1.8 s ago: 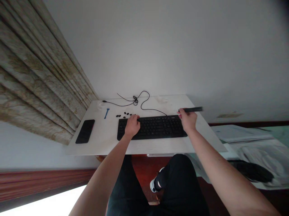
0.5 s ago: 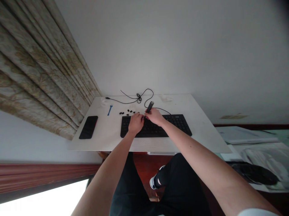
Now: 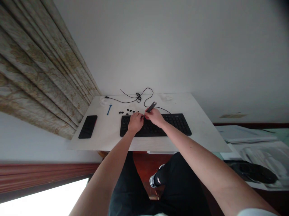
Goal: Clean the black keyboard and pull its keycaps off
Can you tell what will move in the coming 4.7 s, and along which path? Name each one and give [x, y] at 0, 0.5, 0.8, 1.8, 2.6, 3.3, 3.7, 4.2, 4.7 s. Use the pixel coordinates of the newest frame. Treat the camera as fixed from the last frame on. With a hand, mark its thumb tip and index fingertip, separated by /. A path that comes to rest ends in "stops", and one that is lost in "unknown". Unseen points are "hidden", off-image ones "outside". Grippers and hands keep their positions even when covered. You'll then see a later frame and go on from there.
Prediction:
black keycap puller brush tool: [150, 108] [149, 104] [149, 102] [201, 114] [200, 114] [190, 107] [154, 106] stops
left hand: [142, 118]/[143, 118] [142, 118]/[143, 118] [142, 118]/[144, 117] [138, 114]/[140, 112] [143, 117]/[147, 115] [142, 119]/[146, 115] [144, 119]/[146, 113] [143, 118]/[146, 117] [144, 118]/[146, 118]
right hand: [144, 114]/[144, 113] [142, 111]/[143, 110] [141, 110]/[144, 109] [190, 113]/[188, 116] [190, 113]/[188, 117] [178, 108]/[178, 110] [148, 112]/[151, 115] [148, 113]/[147, 114] [146, 114]/[146, 113]

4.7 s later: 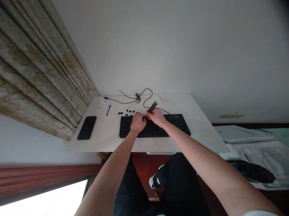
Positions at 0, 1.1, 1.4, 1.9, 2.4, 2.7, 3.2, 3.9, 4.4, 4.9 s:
black keycap puller brush tool: [152, 107] [152, 107] [149, 103] [150, 103] [188, 104] [204, 116] [201, 115] [201, 116] [202, 114] [162, 107]
black keycap: hidden hidden hidden hidden [144, 116] [143, 114] [131, 112] hidden hidden hidden
left hand: [144, 119]/[146, 119] [144, 118]/[146, 119] [144, 118]/[146, 118] [144, 118]/[146, 117] [143, 117]/[145, 115] [143, 116]/[145, 114] [131, 113]/[133, 112] [147, 117]/[150, 115] [144, 118]/[148, 115] [147, 120]/[149, 113]
right hand: [146, 114]/[146, 114] [147, 113]/[147, 114] [145, 112]/[145, 112] [144, 112]/[145, 111] [177, 107]/[177, 108] [192, 115]/[192, 117] [190, 115]/[188, 118] [190, 115]/[188, 118] [190, 113]/[190, 114] [153, 112]/[155, 115]

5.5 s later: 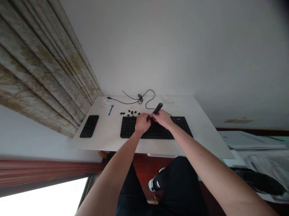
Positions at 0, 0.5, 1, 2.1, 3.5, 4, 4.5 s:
black keycap puller brush tool: [158, 109] [157, 110] [155, 107] [152, 112] [205, 119] [201, 118] [201, 117]
black keycap: hidden hidden hidden hidden [148, 117] [134, 112] hidden
left hand: [148, 120]/[150, 118] [148, 120]/[150, 119] [148, 120]/[150, 119] [148, 120]/[150, 118] [147, 117]/[150, 117] [136, 113]/[136, 112] [140, 113]/[142, 112]
right hand: [151, 115]/[152, 117] [151, 116]/[150, 116] [151, 114]/[151, 114] [149, 117]/[148, 117] [193, 116]/[191, 119] [191, 116]/[188, 121] [190, 116]/[188, 121]

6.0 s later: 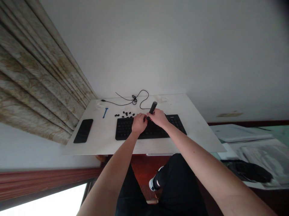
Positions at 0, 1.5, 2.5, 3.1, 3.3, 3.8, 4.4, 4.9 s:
black keycap puller brush tool: [153, 109] [154, 124] [196, 116] [195, 116] [195, 115] [173, 110] [155, 109] [155, 110]
left hand: [145, 119]/[147, 119] [146, 120]/[148, 119] [137, 114]/[138, 114] [146, 117]/[150, 116] [147, 119]/[151, 117] [144, 120]/[149, 115] [148, 120]/[151, 118] [151, 121]/[150, 117]
right hand: [148, 114]/[149, 117] [149, 123]/[147, 121] [185, 114]/[183, 118] [185, 114]/[183, 118] [185, 114]/[184, 117] [164, 112]/[164, 114] [150, 115]/[152, 117] [150, 116]/[149, 117]

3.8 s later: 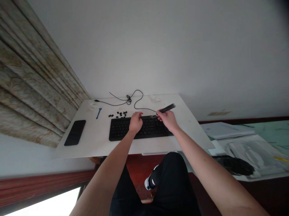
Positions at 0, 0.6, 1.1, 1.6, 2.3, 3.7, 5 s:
black keycap puller brush tool: [166, 109] [149, 109] [149, 110] [150, 117] [188, 115] [185, 113] [146, 107]
left hand: [138, 120]/[143, 115] [142, 120]/[144, 118] [144, 121]/[143, 117] [144, 120]/[145, 119] [142, 116]/[143, 115] stops
right hand: [157, 111]/[157, 113] [144, 114]/[145, 117] [144, 116]/[143, 116] [145, 119]/[144, 119] [177, 113]/[177, 116] [175, 112]/[175, 114] [144, 114]/[146, 113]

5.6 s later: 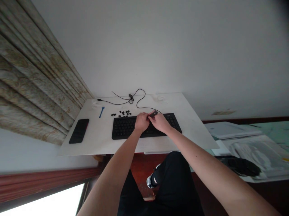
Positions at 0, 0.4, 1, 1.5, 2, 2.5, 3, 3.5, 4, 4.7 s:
black keycap puller brush tool: [153, 114] [160, 117] [189, 114] [187, 114] [187, 114] [190, 114] [167, 108] [157, 106] [153, 108] [158, 115]
black keycap: hidden hidden [147, 116] [132, 113] hidden hidden hidden hidden hidden hidden
left hand: [147, 119]/[150, 118] [148, 119]/[151, 116] [147, 116]/[150, 115] [133, 114]/[134, 114] [139, 113]/[143, 112] [148, 118]/[152, 115] [150, 120]/[152, 114] [148, 117]/[151, 116] [148, 117]/[151, 117] [151, 118]/[152, 118]
right hand: [149, 117]/[148, 117] [153, 116]/[153, 116] [179, 113]/[178, 117] [178, 113]/[177, 116] [178, 113]/[177, 117] [180, 113]/[179, 115] [158, 111]/[159, 113] [152, 112]/[154, 115] [150, 114]/[151, 114] [153, 117]/[152, 117]

